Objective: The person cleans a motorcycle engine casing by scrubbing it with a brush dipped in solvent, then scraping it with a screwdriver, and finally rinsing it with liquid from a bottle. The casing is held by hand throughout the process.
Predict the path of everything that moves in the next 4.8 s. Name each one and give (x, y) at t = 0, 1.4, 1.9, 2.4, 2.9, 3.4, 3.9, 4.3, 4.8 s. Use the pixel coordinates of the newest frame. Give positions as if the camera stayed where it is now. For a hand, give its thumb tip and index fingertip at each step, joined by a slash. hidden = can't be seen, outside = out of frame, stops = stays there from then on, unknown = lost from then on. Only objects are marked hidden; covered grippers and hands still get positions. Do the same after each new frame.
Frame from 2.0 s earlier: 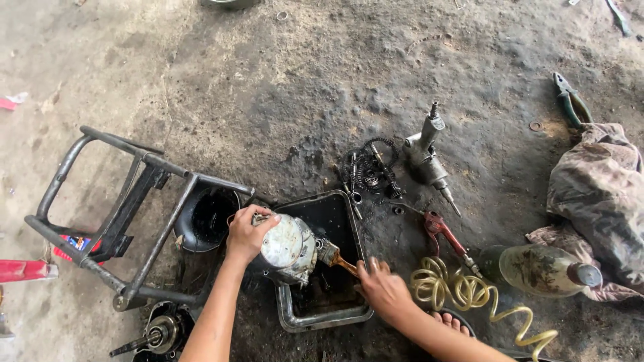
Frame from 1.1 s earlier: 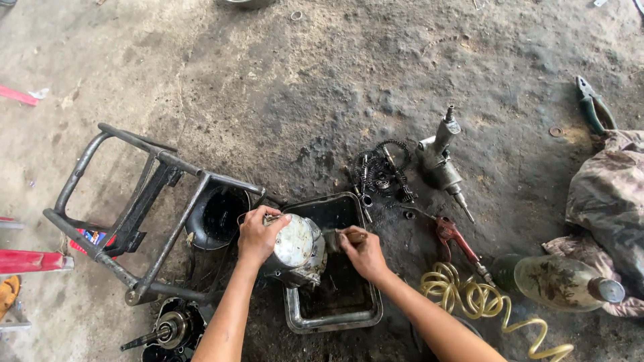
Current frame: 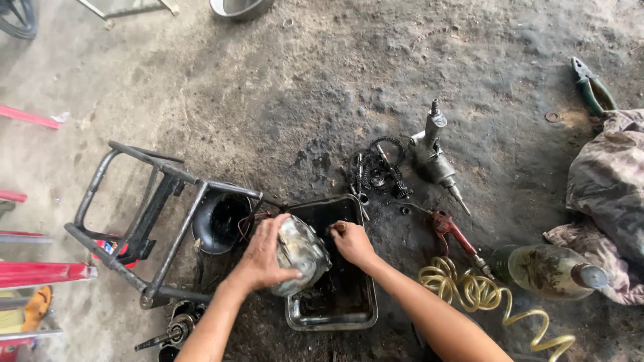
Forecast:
silver metal engine casing: (300, 255) (311, 240) (306, 247) (302, 257) (303, 256) (303, 256) (305, 254) (304, 254) (300, 254)
wooden-handled brush: (335, 231) (333, 199) (327, 216) (318, 227) (321, 224) (324, 220) (323, 218) (322, 222) (325, 229)
left hand: (300, 279)/(287, 216) (304, 277)/(288, 198) (298, 276)/(289, 208) (289, 275)/(286, 209) (290, 276)/(289, 212) (291, 282)/(288, 214) (293, 284)/(285, 213) stops
right hand: (334, 229)/(333, 229) (320, 204)/(322, 206) (326, 216)/(324, 207) (315, 233)/(305, 223) (320, 230)/(310, 226) (321, 227)/(317, 225) (322, 228)/(317, 222) (319, 231)/(314, 223) (328, 238)/(319, 227)

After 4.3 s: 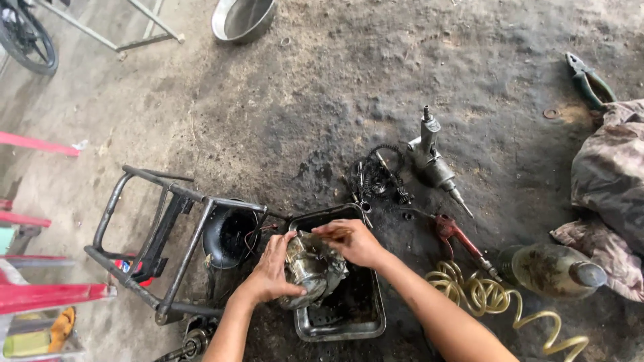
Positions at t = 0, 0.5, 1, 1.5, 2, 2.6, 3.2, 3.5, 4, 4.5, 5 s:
wooden-handled brush: (330, 236) (333, 244) (339, 239) (338, 228) (319, 234) (334, 239) (348, 259) (343, 257) (338, 260) (341, 249) (350, 247)
left hand: (302, 299)/(293, 231) (300, 295)/(290, 229) (299, 296)/(289, 231) (295, 298)/(285, 233) (294, 304)/(285, 236) (295, 298)/(285, 234) (293, 297)/(282, 233) (294, 293)/(285, 232) (294, 291)/(284, 232) (295, 288)/(283, 230) (295, 285)/(282, 229)
right hand: (327, 246)/(322, 238) (335, 253)/(326, 242) (334, 237)/(333, 231) (332, 236)/(327, 228) (315, 240)/(311, 233) (333, 242)/(326, 234) (342, 267)/(335, 257) (337, 261)/(332, 252) (337, 264)/(332, 256) (338, 256)/(333, 247) (344, 251)/(344, 244)

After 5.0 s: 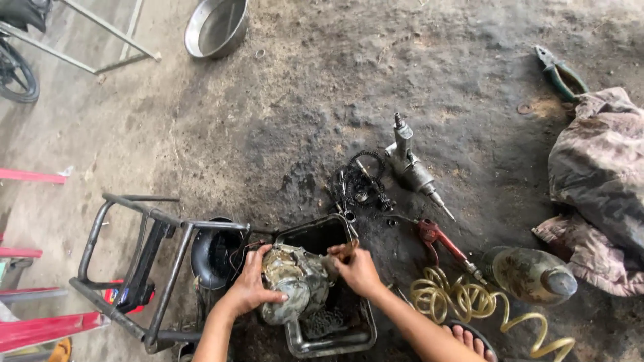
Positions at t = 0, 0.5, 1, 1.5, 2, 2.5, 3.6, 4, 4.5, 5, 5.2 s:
silver metal engine casing: (295, 283) (294, 279) (292, 281) (292, 282) (293, 280) (291, 279) (295, 300) (297, 301) (299, 289) (305, 265) (282, 274)
wooden-handled brush: (340, 254) (342, 252) (339, 253) (321, 233) (333, 238) (319, 234) (269, 271) (272, 276) (343, 273) (357, 250) (343, 247)
left hand: (284, 297)/(269, 240) (283, 297)/(266, 243) (281, 295)/(264, 243) (282, 302)/(265, 246) (281, 299)/(264, 244) (287, 293)/(255, 234) (267, 261)/(258, 246) (271, 261)/(263, 247) (259, 266)/(258, 272) (281, 279)/(290, 272) (246, 276)/(267, 270)
right hand: (334, 259)/(333, 251) (334, 255)/(333, 248) (330, 253)/(329, 247) (317, 245)/(319, 243) (326, 248)/(328, 243) (315, 241)/(318, 237) (265, 284)/(265, 273) (264, 272)/(269, 266) (336, 267)/(335, 255) (344, 250)/(342, 246) (334, 246)/(336, 241)

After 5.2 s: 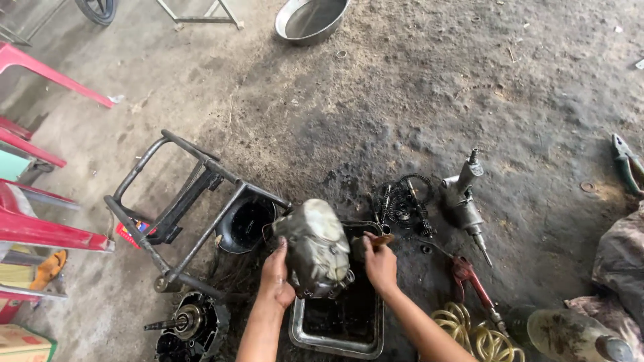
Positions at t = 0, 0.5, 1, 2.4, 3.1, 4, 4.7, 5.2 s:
silver metal engine casing: (316, 248) (300, 249) (309, 248) (310, 246) (302, 248) (304, 254) (304, 246) (300, 249)
wooden-handled brush: (372, 242) (380, 245) (353, 266) (354, 271) (355, 274) (359, 271) (358, 261) (374, 256)
left hand: (285, 239)/(300, 241) (264, 252)/(279, 251) (278, 264)/(294, 252) (279, 260)/(293, 247) (270, 259)/(284, 247) (274, 266)/(288, 256) (276, 259)/(290, 245) (268, 262)/(282, 247)
right hand: (365, 239)/(365, 236) (368, 242)/(368, 233) (343, 270)/(344, 255) (344, 277)/(341, 267) (344, 279)/(339, 270) (342, 269)/(341, 255) (348, 261)/(346, 251) (360, 256)/(358, 246)

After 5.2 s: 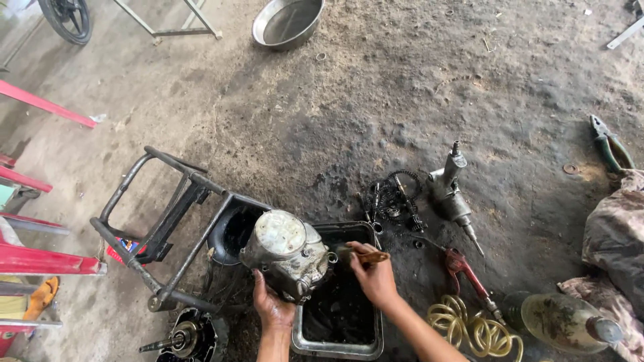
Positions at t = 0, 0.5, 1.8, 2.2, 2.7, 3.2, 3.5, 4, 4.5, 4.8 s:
wooden-handled brush: (362, 257) (351, 251) (362, 264) (352, 260) (350, 262) (348, 268) (346, 263) (331, 271) (350, 269) (347, 265)
left hand: (255, 271)/(270, 255) (251, 272)/(260, 258) (256, 268)/(269, 253) (251, 272)/(266, 256) (244, 274)/(259, 259) stops
right hand: (348, 258)/(346, 248) (344, 253)/(346, 255) (343, 265)/(344, 252) (338, 258)/(338, 247) (333, 261)/(331, 248) (342, 269)/(345, 271) (341, 260)/(340, 250) (330, 270)/(327, 255) (335, 269)/(331, 256) (340, 271)/(340, 266)

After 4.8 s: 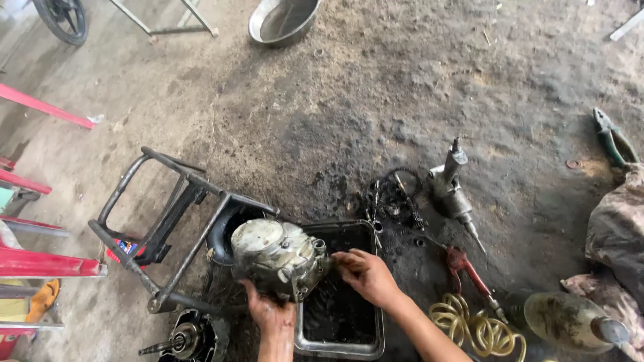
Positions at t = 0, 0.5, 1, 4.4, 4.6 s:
silver metal engine casing: (280, 258) (285, 258) (286, 258) hidden (291, 288)
wooden-handled brush: (347, 264) (371, 253) (326, 279) (363, 247) (354, 261)
right hand: (340, 271)/(340, 266) (355, 255)/(358, 249) (326, 292)/(319, 275) (349, 246)/(344, 239) (342, 263)/(342, 263)

